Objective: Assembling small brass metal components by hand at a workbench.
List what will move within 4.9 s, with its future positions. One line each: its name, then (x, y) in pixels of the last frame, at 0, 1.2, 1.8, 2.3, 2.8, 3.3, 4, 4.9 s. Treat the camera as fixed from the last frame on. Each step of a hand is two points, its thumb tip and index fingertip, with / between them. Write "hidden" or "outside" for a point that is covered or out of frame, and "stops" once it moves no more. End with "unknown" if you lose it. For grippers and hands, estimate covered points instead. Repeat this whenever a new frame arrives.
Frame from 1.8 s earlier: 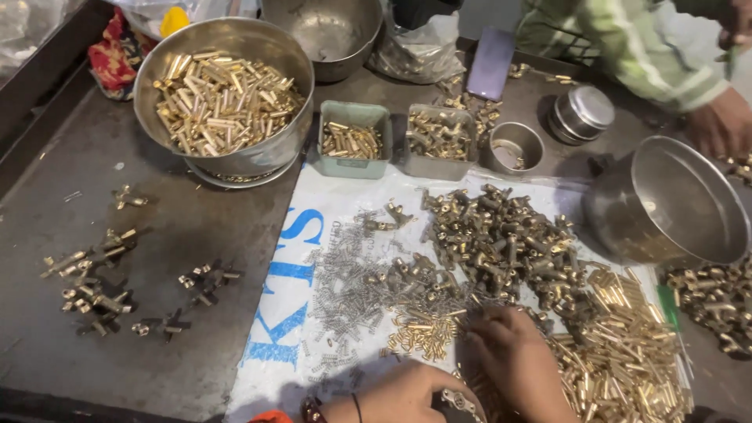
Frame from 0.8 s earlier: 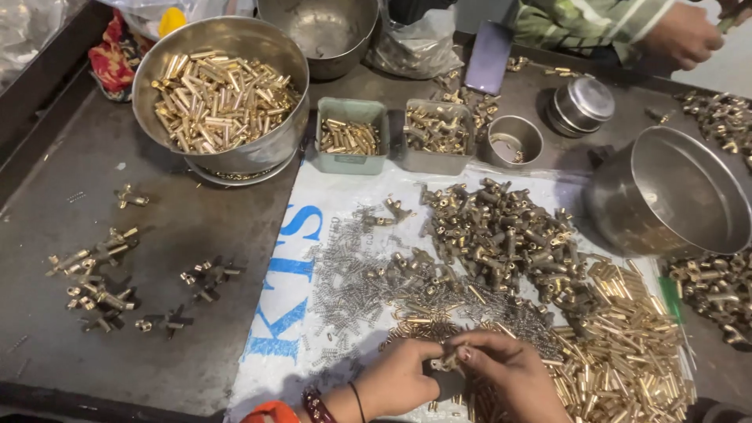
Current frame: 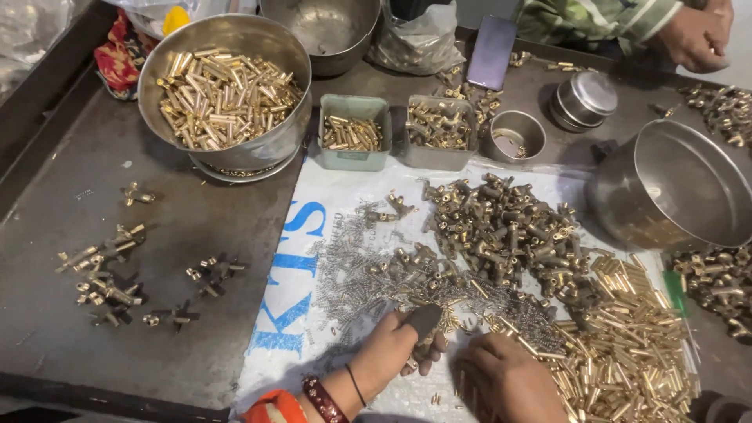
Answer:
handful of brass fittings: (423, 352) (420, 374) (434, 374) (435, 362) (415, 346) (429, 338) (437, 351) (439, 353)
left hand: (430, 318)/(440, 348) (428, 337)/(435, 345) (445, 347)/(454, 358) (438, 344)/(449, 347) (421, 322)/(440, 316) (447, 353)/(453, 333) (444, 370)/(445, 347) (442, 369)/(450, 352)
right hand: (469, 373)/(462, 350) (447, 366)/(450, 354) unknown

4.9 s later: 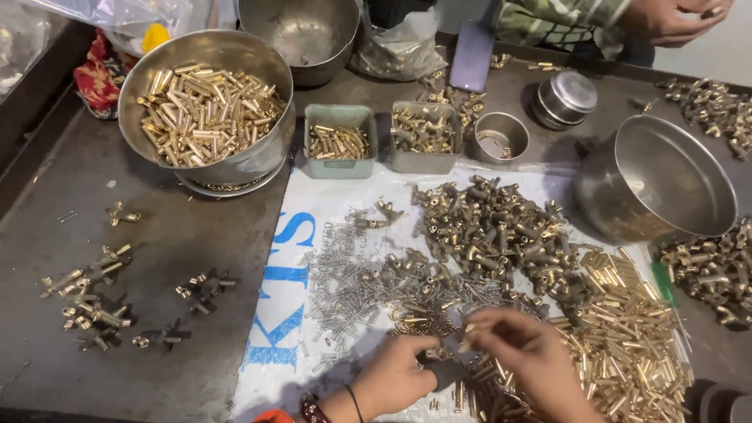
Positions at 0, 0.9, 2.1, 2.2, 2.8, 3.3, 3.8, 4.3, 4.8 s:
handful of brass fittings: (437, 354) (423, 354) (411, 367) (412, 369) (425, 389) (426, 348) (412, 323) (431, 340) (427, 348)
left hand: (441, 370)/(448, 353) (433, 339)/(444, 348) (422, 322)/(434, 335) (423, 322)/(436, 334) (450, 371)/(451, 373) (447, 362)/(450, 347) (430, 336)/(430, 311) (444, 361)/(447, 328) (442, 361)/(445, 336)
right hand: (489, 335)/(478, 318) (471, 335)/(466, 319) (443, 352)/(446, 342) (444, 353)/(447, 342) (541, 300)/(549, 287) (472, 331)/(470, 315) (477, 333)/(472, 309) (464, 351)/(453, 341) (463, 348)/(464, 334)

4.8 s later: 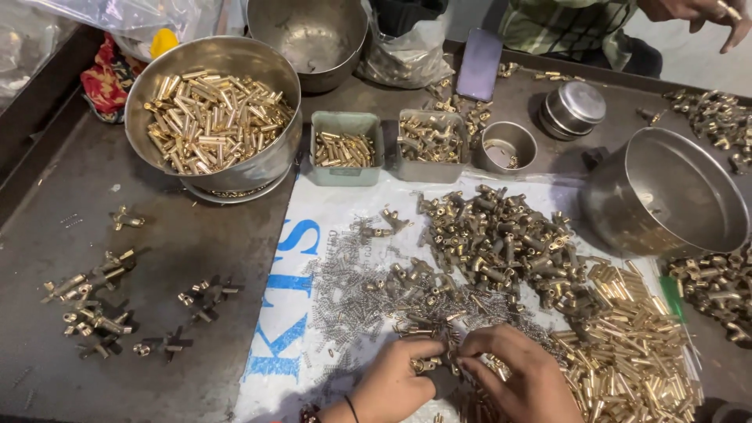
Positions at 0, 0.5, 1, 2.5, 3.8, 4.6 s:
handful of brass fittings: (432, 363) (439, 377) (431, 368) (425, 404) (413, 378) (433, 365)
left hand: (447, 377)/(451, 352) (436, 401)/(456, 374) (444, 384)/(454, 358) (454, 370)/(463, 387) (423, 334)/(433, 346) (452, 379)/(455, 372)
right hand: (469, 365)/(470, 351) (465, 381)/(463, 364) (458, 371)/(450, 356) (461, 383)/(461, 351) (445, 373)/(447, 356) (523, 318)/(530, 305)

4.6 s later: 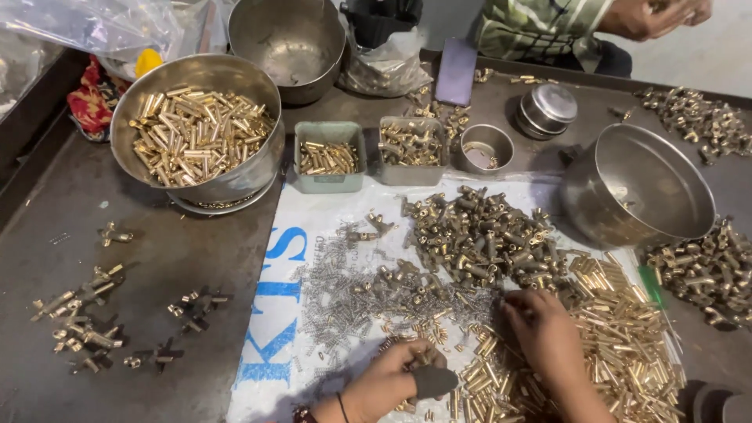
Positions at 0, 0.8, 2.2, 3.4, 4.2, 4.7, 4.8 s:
handful of brass fittings: (421, 362) (425, 348) (424, 359) (423, 360) (424, 366) (421, 410) (410, 403)
left hand: (439, 375)/(443, 368) (436, 372)/(437, 341) (429, 378)/(433, 347) (437, 381)/(446, 365) (438, 388)/(452, 370) (441, 386)/(455, 379) (434, 366)/(456, 366)
right hand: (507, 313)/(514, 300) (479, 341)/(469, 328) (472, 349)/(465, 338) (521, 327)/(518, 307) (457, 365)/(450, 340) (449, 375)/(446, 348) (438, 384)/(437, 354)

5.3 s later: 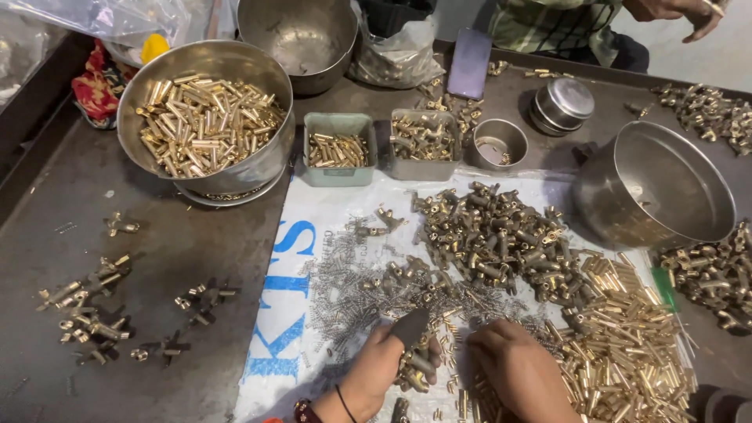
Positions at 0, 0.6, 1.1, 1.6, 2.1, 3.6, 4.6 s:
handful of brass fittings: (416, 365) (417, 365) (416, 375) (417, 358) (401, 328) hidden hidden
pair of brass fittings: (193, 304) (193, 304) (193, 304) (193, 304) (193, 304) (213, 293) hidden
left hand: (417, 320)/(433, 346) (418, 320)/(432, 347) (416, 329)/(429, 333) (413, 318)/(435, 340) (371, 291)/(418, 302) (283, 326)/(271, 289) (375, 239)/(381, 226)
right hand: (477, 354)/(469, 336) (470, 356)/(471, 338) (442, 361)/(442, 347) (457, 365)/(461, 359) (417, 422)/(408, 410) (513, 378)/(509, 358) (504, 364)/(501, 359)

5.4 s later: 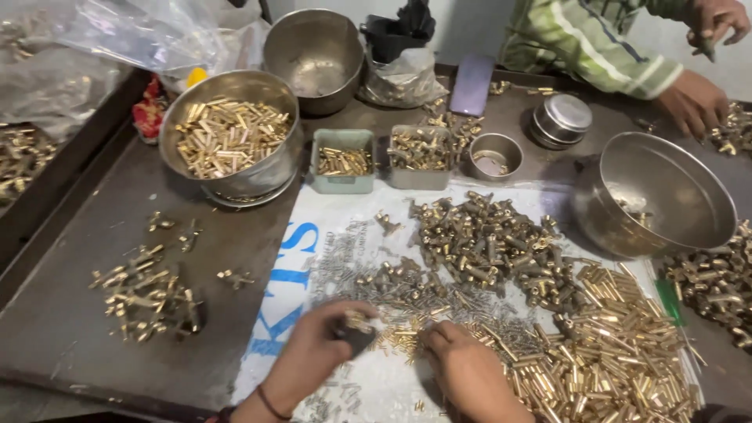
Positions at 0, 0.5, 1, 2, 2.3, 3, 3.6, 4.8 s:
brass valve fitting: (358, 322) (326, 344) hidden hidden hidden hidden hidden hidden
left hand: (350, 348)/(373, 320) (328, 369)/(337, 339) (274, 396)/(283, 375) (449, 393)/(467, 363) (455, 422)/outside (417, 376)/(434, 359) (427, 376)/(440, 364) (405, 313)/(419, 347)
right hand: (431, 357)/(424, 339) (458, 372)/(455, 353) (494, 358)/(486, 342) (469, 374)/(467, 368) (454, 334)/(449, 321) (469, 346)/(459, 331) (442, 352)/(447, 343) (452, 351)/(455, 335)

